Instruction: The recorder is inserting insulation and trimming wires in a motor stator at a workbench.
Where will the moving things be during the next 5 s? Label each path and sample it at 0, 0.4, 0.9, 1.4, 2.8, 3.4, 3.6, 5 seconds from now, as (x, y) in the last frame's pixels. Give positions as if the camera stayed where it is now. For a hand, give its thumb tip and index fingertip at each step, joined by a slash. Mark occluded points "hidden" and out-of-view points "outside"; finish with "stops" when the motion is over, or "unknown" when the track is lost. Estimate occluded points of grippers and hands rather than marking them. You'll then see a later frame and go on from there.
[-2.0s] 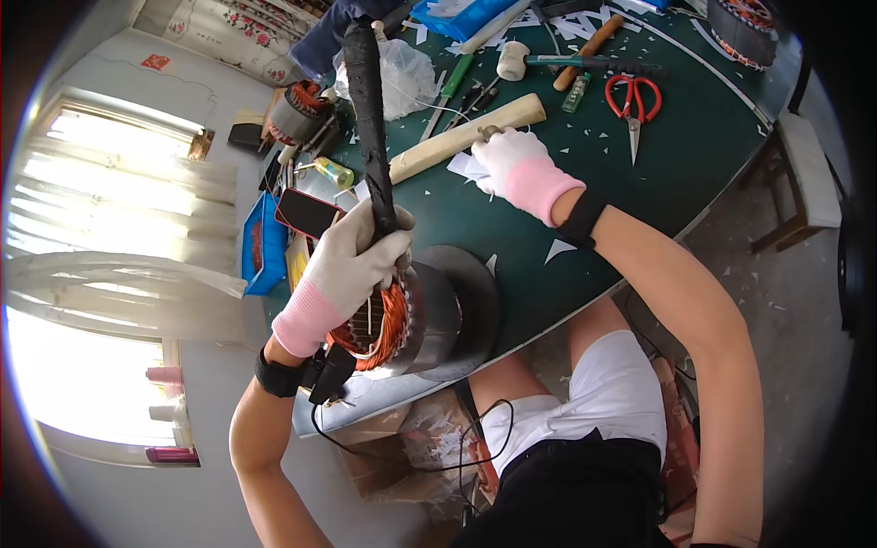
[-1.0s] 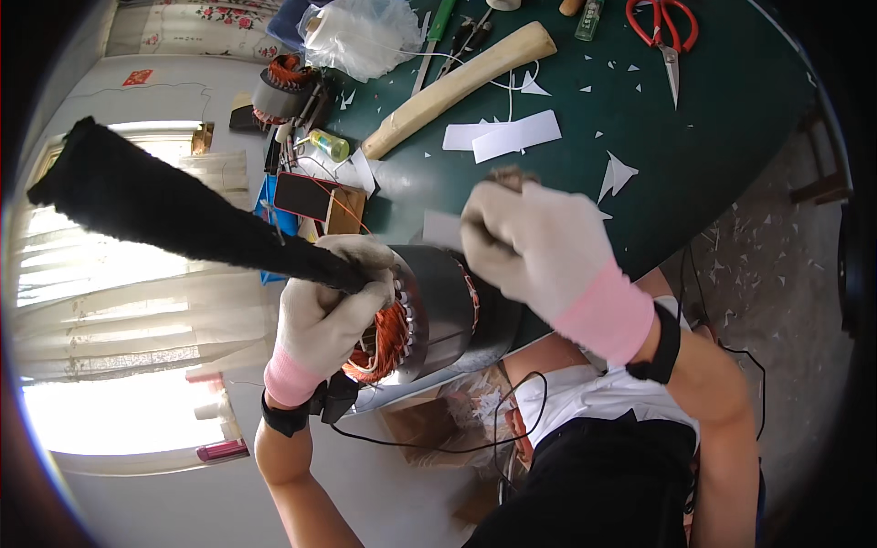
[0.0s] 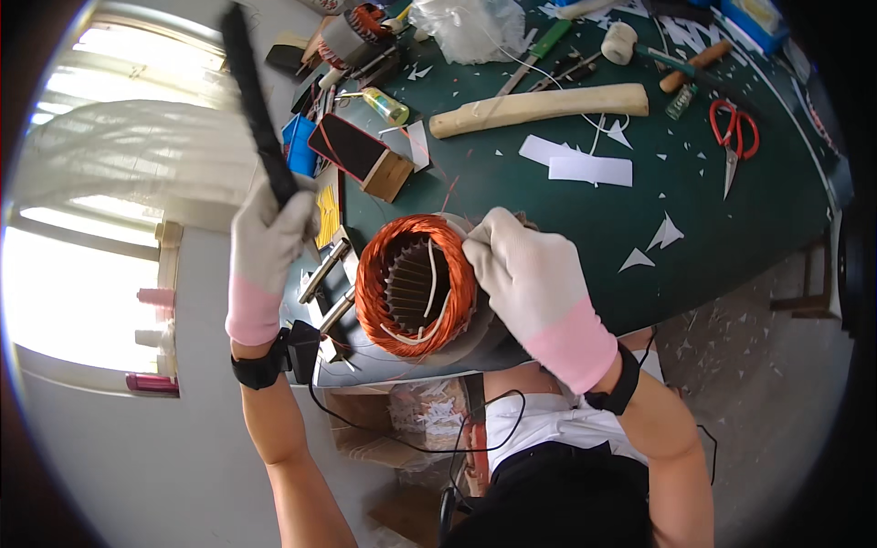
stator with copper windings: (422, 285) (422, 285) (442, 283) (434, 290) (444, 293) (456, 287) (480, 282) (480, 282)
knife with black wrapped handle: (271, 151) (431, 202) stops
white insulation paper strip: (459, 230) (466, 202) (474, 188) hidden (456, 214) (448, 222) (483, 217) (483, 217)
white insulation paper strip: (591, 169) (591, 169) (591, 169) (591, 169) (591, 169) (579, 188) (568, 169) (510, 266)
left hand: (307, 191)/(314, 193) (405, 290)/(400, 290) (404, 281)/(409, 239) (389, 233)/(425, 207) (394, 239)/(416, 216) (441, 352)/(492, 330) (314, 268)/(334, 250) (334, 272)/(332, 255)
right hand: (470, 246)/(488, 248) (464, 208)/(455, 197) (474, 189)/(485, 193) (447, 202)/(457, 195) (478, 214)/(481, 218) (599, 167)/(598, 164) (589, 182)/(594, 180) (517, 282)/(525, 279)

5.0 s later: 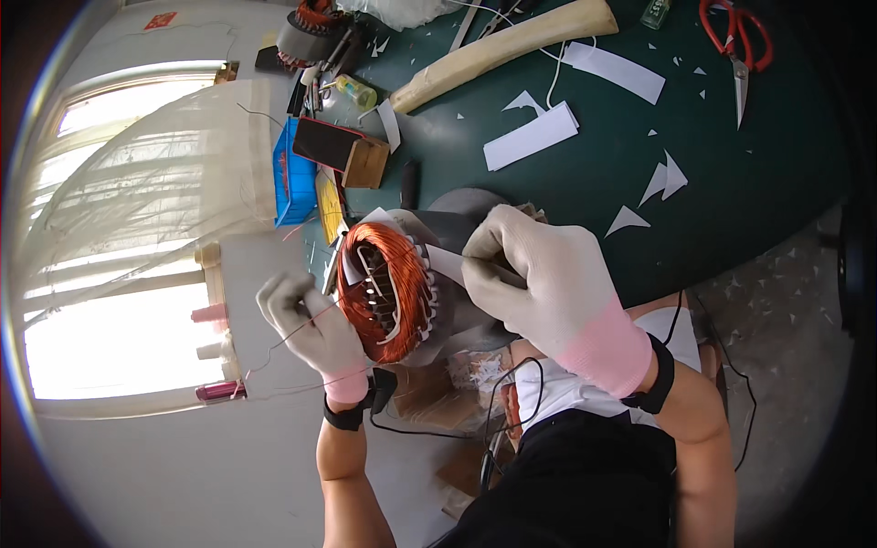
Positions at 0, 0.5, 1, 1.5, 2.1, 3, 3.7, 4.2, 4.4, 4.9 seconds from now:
stator with copper windings: (408, 288) (428, 286) (404, 290) (406, 286) (427, 274) (433, 278) (437, 282) (434, 271) (440, 262) (426, 272)
white insulation paper strip: (447, 264) (453, 293) (429, 274) (423, 190) (398, 198) (389, 204) hidden hidden hidden (387, 193)
stack of white paper strips: (530, 137) (530, 137) (530, 137) (530, 137) (530, 137) (530, 137) (530, 137) (530, 137) (541, 132) (565, 120)
left hand: (314, 282)/(309, 268) (391, 277)/(422, 277) (371, 271)/(400, 249) (347, 250)/(350, 228) (354, 224)/(385, 200) (365, 216)/(385, 191) (366, 232)/(376, 201) (359, 227)/(374, 198) (367, 217)/(391, 193) (367, 291)/(357, 227)
right hand: (476, 270)/(484, 266) (467, 313)/(489, 311) (442, 299)/(458, 296) (424, 192)/(444, 193) (394, 198)/(415, 186) (385, 212)/(394, 193) (378, 222)/(379, 202) (406, 200)/(427, 180) (410, 221)/(425, 217) (521, 167)/(511, 155)

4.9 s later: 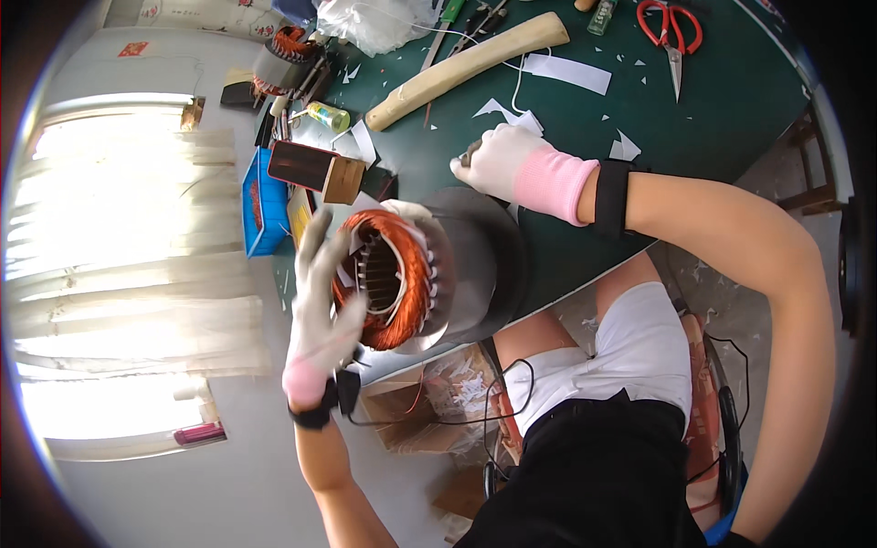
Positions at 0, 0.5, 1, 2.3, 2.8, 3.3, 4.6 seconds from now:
stator with copper windings: (408, 277) (395, 288) (404, 285) (416, 272) (391, 275) (429, 254) (454, 239)
knife with black wrapped handle: (386, 188) (386, 188) (386, 188) hidden hidden hidden (405, 282)
white insulation paper strip: (367, 203) (342, 215) (348, 213) hidden hidden hidden hidden
white insulation paper strip: hidden hidden (547, 280) (433, 289) (434, 215) (439, 164) (399, 184)
stack of white paper strips: (523, 123) (515, 129) (587, 240) (553, 152) stops
left hand: (356, 293)/(346, 227) (127, 273)/(171, 289) (315, 249)/(331, 226) (384, 259)/(413, 256) (389, 313)/(395, 285) (382, 227)/(368, 217) (393, 298)/(385, 288)
right hand: (488, 170)/(478, 162) (481, 185)/(478, 175) (583, 287)/(582, 263) (466, 295)/(482, 290) (427, 239)/(446, 236) (419, 187)/(435, 182) (556, 160)/(546, 171)

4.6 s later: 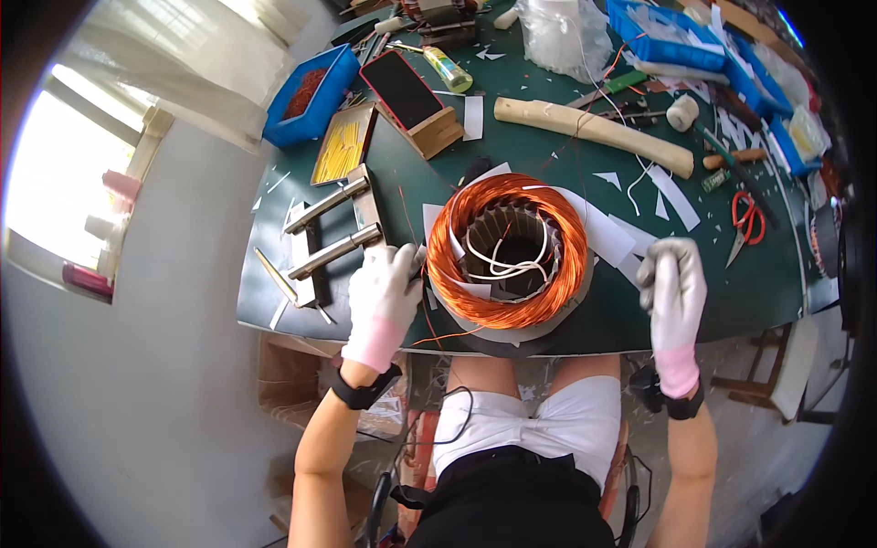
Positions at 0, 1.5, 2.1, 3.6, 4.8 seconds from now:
stator with copper windings: (507, 252) (538, 239) (581, 238) (589, 231) (525, 247)
knife with black wrapped handle: (419, 260) (676, 356) (635, 347) (455, 113) (726, 200)
white insulation paper strip: (493, 174) hidden hidden hidden (536, 164)
left hand: (410, 269)/(409, 255) (484, 228)/(476, 166) (497, 204)/(517, 155) (502, 200)/(522, 161) (477, 252)/(457, 199)
right hand: (662, 252)/(650, 253) (646, 412)/(648, 379) (569, 327)/(566, 300) (415, 146)/(431, 145) (746, 195)/(735, 201)

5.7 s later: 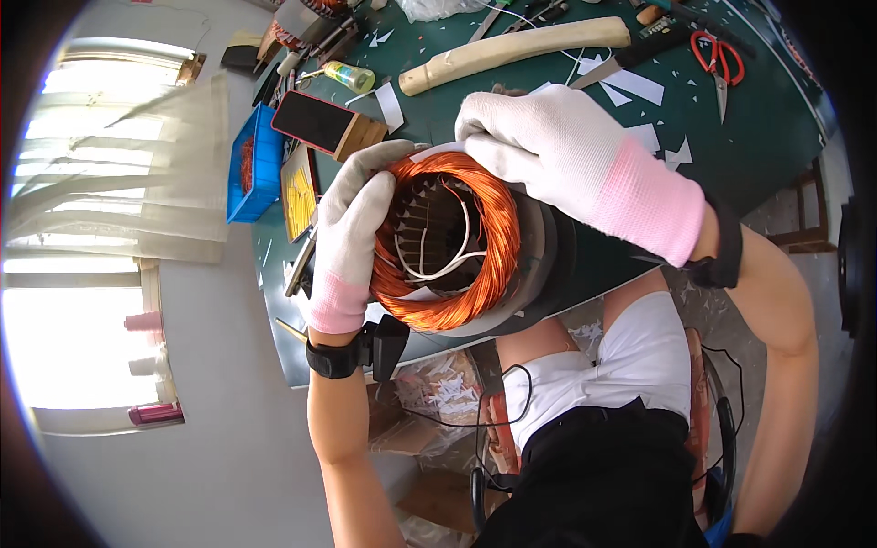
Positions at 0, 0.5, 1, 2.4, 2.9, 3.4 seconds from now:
white insulation paper strip: (438, 149) (419, 155) (426, 148) hidden (467, 179) (403, 163)
white insulation paper strip: (635, 221) (635, 221) (635, 221) (635, 221) (624, 204) (634, 252)
left hand: (384, 176)/(406, 152) (373, 164)/(401, 144) (395, 163)/(412, 133) (390, 163)/(411, 135) (405, 183)/(409, 119) (410, 183)/(403, 125)
right hand: (480, 140)/(482, 133) (432, 141)/(435, 125) (449, 145)/(460, 121) (462, 122)/(477, 123) (609, 293)/(608, 221) (617, 279)/(618, 257)

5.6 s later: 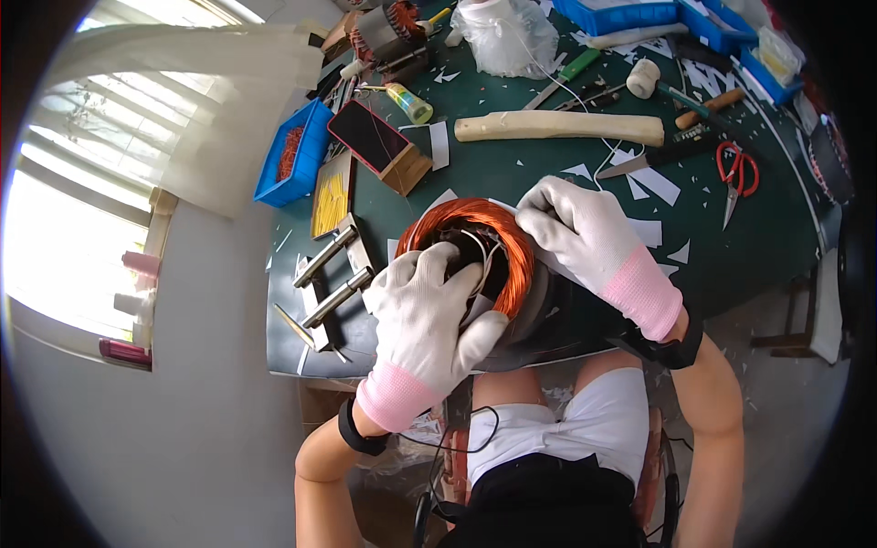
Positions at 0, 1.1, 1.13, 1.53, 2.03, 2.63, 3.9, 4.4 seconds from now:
stator with copper windings: (469, 267) (469, 272) (468, 274) (412, 281) (427, 300) (457, 284) (460, 284) (455, 274)
white insulation paper strip: (504, 207) (468, 197) (468, 197) (463, 198) (458, 200) (451, 202) (493, 222) (483, 217)
white insulation paper strip: (651, 181) (651, 181) (651, 181) (651, 181) (651, 181) (651, 181) (631, 176) (611, 322)
left hand: (492, 318)/(470, 278) (430, 206)/(468, 189) (432, 205)/(468, 188) (374, 193)/(402, 174) (399, 196)/(415, 183) (441, 209)/(459, 185) (434, 219)/(461, 205) (439, 376)/(461, 351)
right hand: (521, 216)/(532, 223) (495, 195)/(498, 186) (497, 196)/(500, 186) (446, 208)/(456, 192) (471, 208)/(470, 199) (473, 196)/(473, 179) (633, 215)/(627, 177) (606, 365)/(609, 328)

